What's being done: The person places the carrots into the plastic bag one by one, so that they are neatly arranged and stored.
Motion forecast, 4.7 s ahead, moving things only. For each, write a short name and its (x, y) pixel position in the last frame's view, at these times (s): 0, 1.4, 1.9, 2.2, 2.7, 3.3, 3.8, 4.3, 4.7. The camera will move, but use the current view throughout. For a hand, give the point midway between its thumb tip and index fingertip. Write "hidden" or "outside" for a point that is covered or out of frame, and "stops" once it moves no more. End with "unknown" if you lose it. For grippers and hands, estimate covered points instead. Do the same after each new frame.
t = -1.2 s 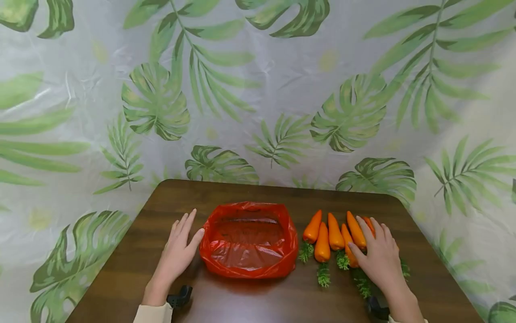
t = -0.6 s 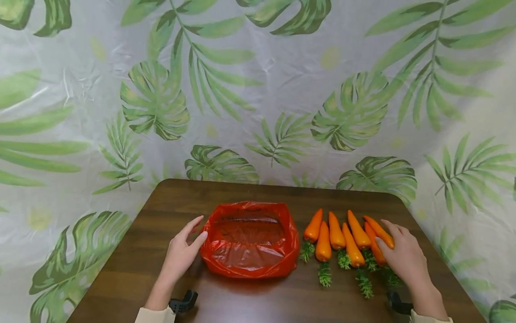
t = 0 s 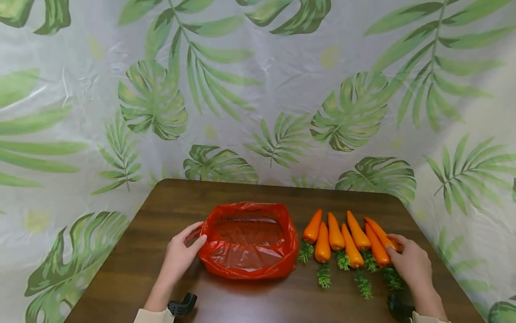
orange carrot with green top: (381, 234) (381, 225) (348, 218) (331, 214) (309, 212) (273, 220) (248, 231) (235, 249) (234, 259)
right hand: (387, 239) (387, 229) (358, 222) (342, 220) (321, 217) (287, 223) (261, 231) (247, 246) (245, 255)

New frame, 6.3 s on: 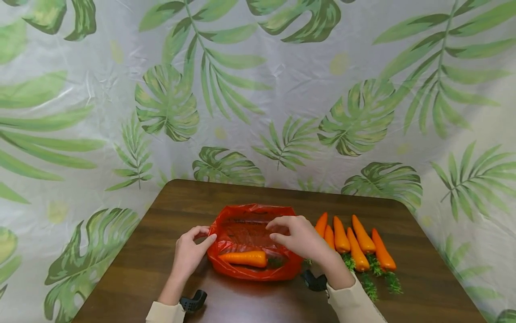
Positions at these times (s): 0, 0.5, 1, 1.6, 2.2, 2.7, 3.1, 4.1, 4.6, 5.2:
orange carrot with green top: (384, 250) (384, 250) (384, 250) (384, 250) (381, 248) (381, 247) (382, 246) (379, 236) (363, 223) (332, 212)
right hand: (271, 232) (306, 222) (345, 225) (369, 235) (380, 244) (381, 249) (384, 250) (383, 242) (368, 231) (340, 219)

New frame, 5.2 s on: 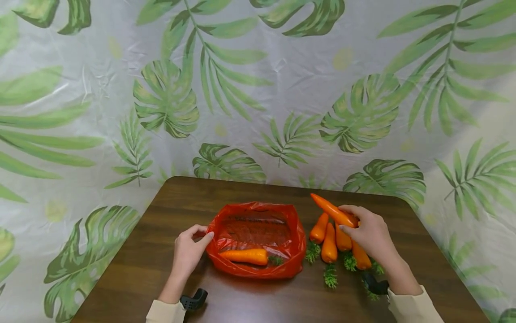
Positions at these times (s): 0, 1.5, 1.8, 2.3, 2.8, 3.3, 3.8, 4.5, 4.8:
orange carrot with green top: (334, 212) (267, 212) (260, 218) (247, 233) (242, 242) (242, 247) stops
right hand: (342, 218) (278, 215) (270, 219) (257, 232) (252, 241) (252, 243) (251, 242) (259, 222) (272, 209)

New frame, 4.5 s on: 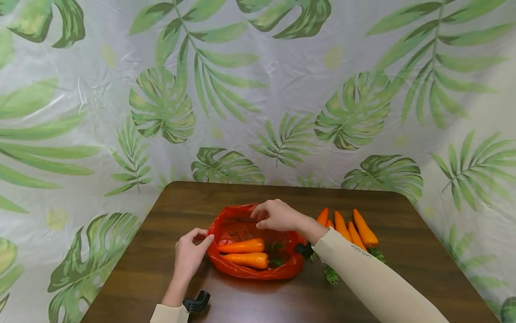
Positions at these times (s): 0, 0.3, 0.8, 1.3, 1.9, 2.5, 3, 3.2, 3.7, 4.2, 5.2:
orange carrot with green top: (364, 229) (364, 229) (364, 229) (364, 229) (364, 229) (362, 224) (362, 224) (364, 225) (365, 218) (345, 206) (292, 198)
right hand: (257, 222) (269, 209) (303, 202) (338, 205) (362, 221) (365, 226) (365, 226) (368, 226) (369, 220) (349, 210) (302, 203)

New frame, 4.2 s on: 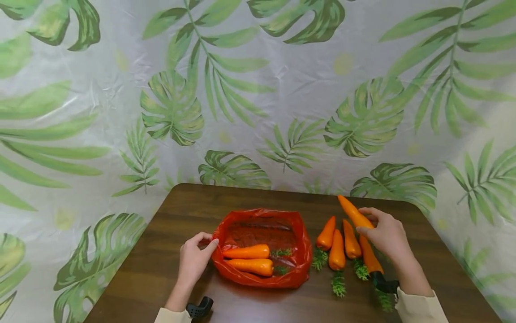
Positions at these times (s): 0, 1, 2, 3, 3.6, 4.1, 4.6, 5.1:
orange carrot with green top: (356, 215) (301, 206) (265, 220) (244, 235) stops
right hand: (358, 218) (310, 210) (275, 220) (254, 233) (253, 236) (254, 233) (260, 223) (280, 217)

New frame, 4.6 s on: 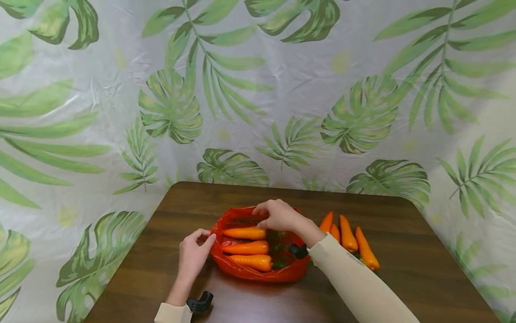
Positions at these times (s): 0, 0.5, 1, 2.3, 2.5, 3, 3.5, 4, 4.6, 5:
orange carrot with green top: (366, 249) (366, 249) (366, 249) (366, 249) (366, 249) (364, 248) (366, 249) (366, 245) (360, 233) (355, 230)
right hand: (259, 220) (278, 213) (305, 216) (353, 235) (358, 238) (362, 243) (364, 244) (367, 243) (365, 237) (360, 236)

